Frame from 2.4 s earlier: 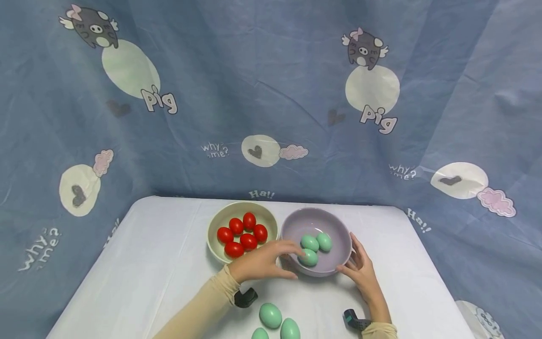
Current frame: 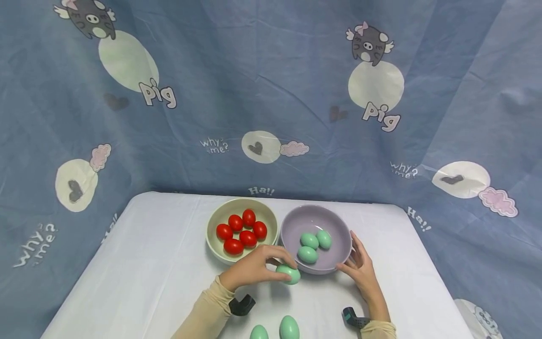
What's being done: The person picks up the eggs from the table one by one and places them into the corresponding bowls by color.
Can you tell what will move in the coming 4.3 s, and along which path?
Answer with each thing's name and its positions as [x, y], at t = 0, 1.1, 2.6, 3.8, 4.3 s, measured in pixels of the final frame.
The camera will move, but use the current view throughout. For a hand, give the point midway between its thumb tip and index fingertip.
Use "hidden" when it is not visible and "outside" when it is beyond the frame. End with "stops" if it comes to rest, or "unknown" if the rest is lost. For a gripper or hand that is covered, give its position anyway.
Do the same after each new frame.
mint green egg: [288, 274] [316, 227] [324, 238] stops
left hand: [286, 272] [315, 225] [324, 234] [271, 298] outside

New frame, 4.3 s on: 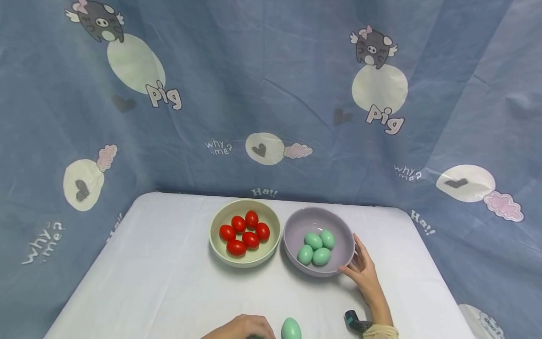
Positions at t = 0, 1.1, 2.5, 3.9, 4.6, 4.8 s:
mint green egg: hidden [274, 285] [319, 229] [314, 232] stops
left hand: outside [274, 288] [317, 229] [309, 223] [285, 243] [282, 262]

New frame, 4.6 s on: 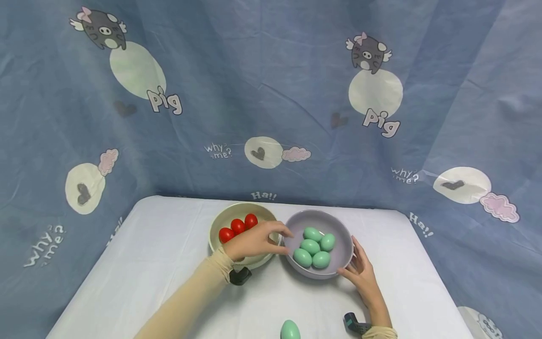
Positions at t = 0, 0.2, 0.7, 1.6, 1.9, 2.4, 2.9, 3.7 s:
mint green egg: [290, 331] [290, 331] [290, 331] [291, 336] [293, 329] [295, 284] [311, 244] [328, 232]
left hand: [284, 245] [281, 264] [283, 321] outside [291, 331] [292, 287] [307, 245] [325, 232]

